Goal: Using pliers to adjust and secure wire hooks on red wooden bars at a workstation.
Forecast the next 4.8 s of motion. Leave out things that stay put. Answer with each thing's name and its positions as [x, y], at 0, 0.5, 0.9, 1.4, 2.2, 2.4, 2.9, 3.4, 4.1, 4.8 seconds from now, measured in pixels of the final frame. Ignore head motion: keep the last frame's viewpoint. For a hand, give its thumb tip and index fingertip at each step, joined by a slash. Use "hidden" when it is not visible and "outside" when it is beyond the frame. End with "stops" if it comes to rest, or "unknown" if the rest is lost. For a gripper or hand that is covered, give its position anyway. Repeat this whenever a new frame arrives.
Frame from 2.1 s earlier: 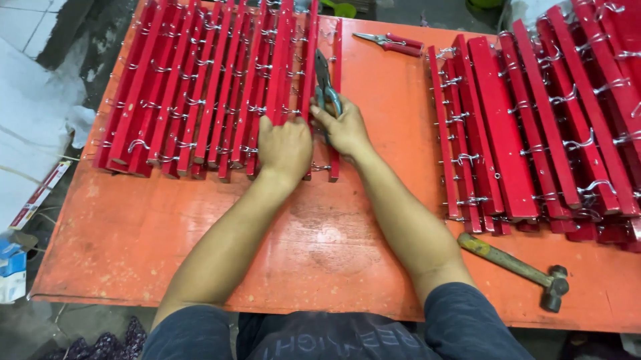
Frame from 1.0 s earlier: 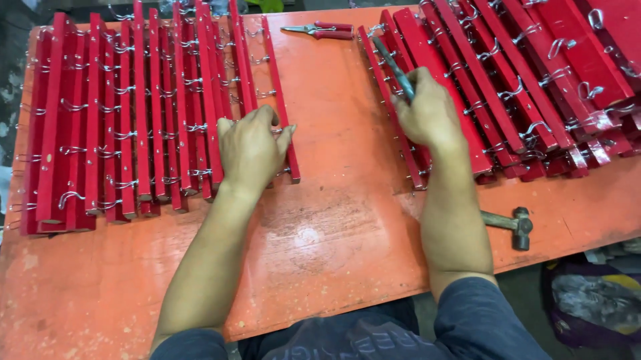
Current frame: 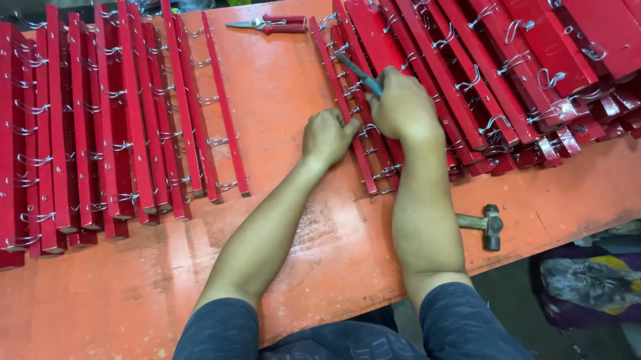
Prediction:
pliers with teal handles: [365, 78] [361, 70] [363, 71] [366, 67] [361, 64] [333, 67] [232, 78] [200, 89] [154, 127] [147, 166]
red wooden bar with wire hooks: [399, 80] [392, 84] [387, 84] [370, 87] [351, 96] [320, 95] [212, 140] [190, 177] [156, 224] [150, 271]
left hand: [356, 122]/[344, 133] [350, 118]/[337, 132] [349, 120]/[333, 134] [347, 119]/[335, 133] [340, 112]/[329, 131] [297, 83]/[312, 86] [201, 127]/[216, 121] [167, 198]/[191, 196] [48, 119]/[16, 90] outside/[31, 124]
right hand: [371, 100]/[379, 88] [366, 99]/[384, 82] [373, 100]/[386, 85] [373, 92]/[384, 90] [354, 94]/[368, 95] [329, 102]/[349, 103] [212, 102]/[226, 105] [179, 128]/[190, 120] [145, 184]/[165, 170] [147, 225]/[146, 194]

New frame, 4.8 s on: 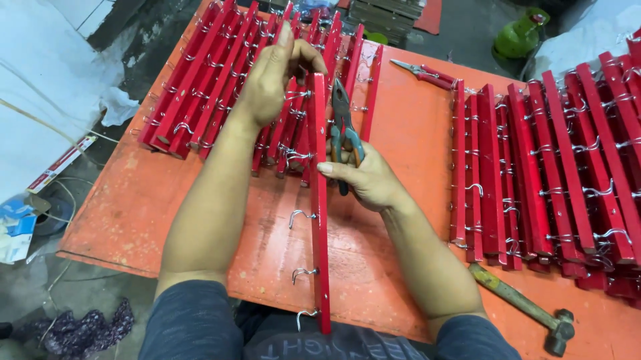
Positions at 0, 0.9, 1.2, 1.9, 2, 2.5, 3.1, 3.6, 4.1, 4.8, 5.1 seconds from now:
pliers with teal handles: [343, 130] [380, 132] [375, 126] [373, 121] [364, 125] [336, 154] [335, 152] [340, 145] [339, 144] [359, 152] [369, 176]
left hand: [281, 32]/[324, 74] [316, 67]/[324, 87] [325, 72]/[334, 88] [325, 79]/[331, 89] [319, 77]/[324, 89] [314, 79]/[321, 93] [285, 50]/[317, 80] [273, 97]/[309, 84] [280, 96]/[320, 99] [307, 110]/[331, 110] [320, 128]/[329, 119]
right hand: [321, 169]/[326, 148] [389, 139]/[377, 150] [390, 131]/[368, 138] [379, 123]/[387, 140] [367, 117]/[386, 149] [352, 136]/[345, 184] [334, 168]/[329, 161] [323, 173]/[325, 150] [322, 173]/[327, 154] [358, 156]/[355, 167] [382, 179]/[365, 184]

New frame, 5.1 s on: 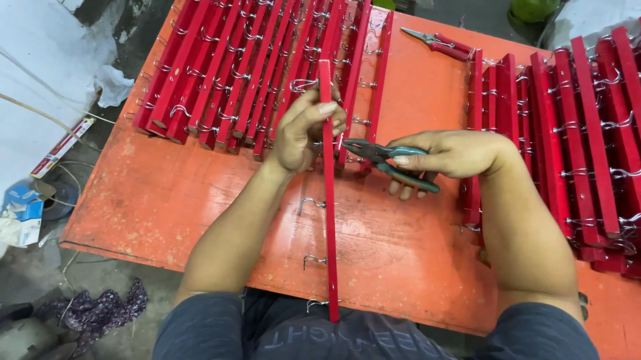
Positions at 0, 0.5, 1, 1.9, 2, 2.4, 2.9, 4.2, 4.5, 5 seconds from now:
pliers with teal handles: [384, 158] [385, 158] [380, 166] [356, 179] [359, 171] [398, 108] [403, 99] [357, 131] [372, 133] [389, 166]
red wooden bar with wire hooks: [330, 190] [336, 192] [332, 189] [337, 179] [341, 171] [374, 111] [382, 103] [334, 125] [335, 128] [342, 134]
left hand: [331, 107]/[340, 96] [346, 113]/[351, 96] [341, 110]/[345, 94] [322, 69]/[352, 74] [323, 65]/[346, 63] [318, 99]/[346, 64] [353, 125]/[357, 110] [338, 116]/[346, 81] [346, 114]/[351, 75] [359, 124]/[363, 80]
right hand: [398, 161]/[378, 166] [397, 158]/[386, 173] [386, 148]/[387, 184] [352, 193]/[347, 194] [343, 200]/[341, 181] [374, 137]/[372, 122] [373, 132]/[379, 112] [337, 161]/[344, 143] [372, 137]/[366, 154] [398, 170]/[383, 178]

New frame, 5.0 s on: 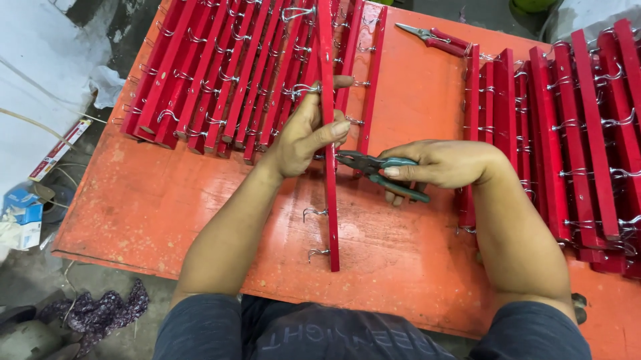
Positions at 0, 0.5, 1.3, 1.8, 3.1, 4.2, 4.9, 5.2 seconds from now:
pliers with teal handles: [379, 169] [380, 168] [349, 183] [358, 145] [404, 104] [358, 102] [350, 106] [354, 106]
red wooden bar with wire hooks: [329, 138] [328, 138] [319, 127] [317, 118] [365, 113] [334, 158] [328, 164] [329, 165]
left hand: [345, 127]/[349, 82] [351, 142]/[351, 86] [311, 95]/[333, 79] [273, 47]/[311, 50] [353, 171]/[335, 147] [306, 84]/[321, 92] [313, 122]/[302, 133] [316, 122]/[305, 134]
right hand: [387, 173]/[373, 181] [384, 168]/[382, 186] [348, 180]/[344, 199] [351, 180]/[345, 155] [387, 102]/[388, 110] [328, 132]/[339, 119] [315, 132]/[328, 125] [314, 130]/[328, 126]

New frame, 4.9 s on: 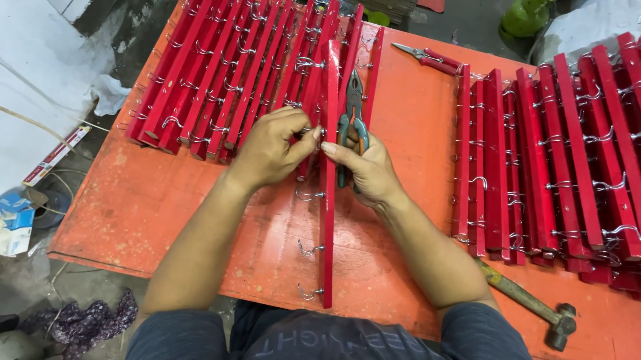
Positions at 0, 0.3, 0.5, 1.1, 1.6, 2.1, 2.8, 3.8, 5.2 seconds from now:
pliers with teal handles: [353, 118] [356, 118] [352, 119] [343, 123] [362, 134] [370, 170] [364, 168] [378, 159] [338, 118]
red wooden bar with wire hooks: [330, 172] [332, 173] [329, 174] [318, 183] [308, 179] [316, 190] [314, 189] [319, 188] [325, 181]
left hand: [318, 132]/[306, 143] [320, 132]/[309, 143] [319, 131]/[307, 145] [316, 132]/[324, 126] [310, 137]/[313, 122] [331, 166]/[325, 135] [330, 164]/[326, 134] [332, 156]/[322, 130] [304, 71]/[288, 81]
right hand: [319, 142]/[331, 136] [319, 140]/[331, 136] [317, 142]/[329, 137] [306, 162]/[317, 135] [359, 149]/[357, 153] [383, 166]/[367, 170] [369, 159]/[373, 187] [374, 166]/[371, 183] [319, 151]/[316, 125]

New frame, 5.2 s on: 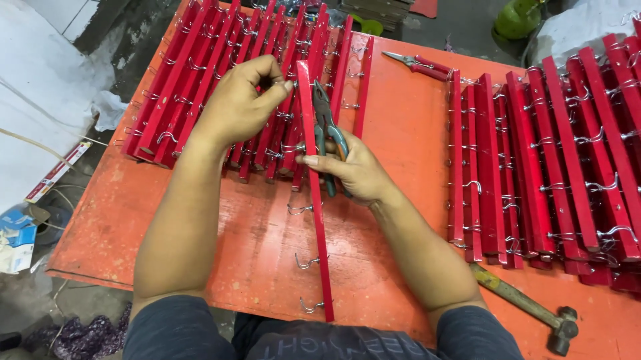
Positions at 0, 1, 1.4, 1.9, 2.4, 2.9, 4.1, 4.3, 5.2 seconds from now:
pliers with teal handles: [325, 128] [323, 130] [321, 131] [318, 131] [338, 118] [335, 85] [366, 122] [357, 118] [317, 150]
red wooden bar with wire hooks: [316, 190] [312, 196] [310, 196] [309, 196] [310, 201] [313, 203] [299, 202] stops
left hand: [290, 84]/[274, 94] [279, 83]/[279, 80] [269, 80]/[281, 84] [269, 81]/[288, 79] [271, 87]/[294, 77] [277, 82]/[300, 77] [302, 110]/[301, 87] [301, 111]/[302, 88] [297, 111]/[296, 87]
right hand: [307, 161]/[305, 136] [302, 167]/[307, 145] [301, 167]/[305, 147] [300, 169]/[302, 144] [327, 117]/[320, 124] [318, 92]/[318, 98] [366, 127]/[369, 143] [361, 124]/[368, 145] [320, 131]/[310, 165]

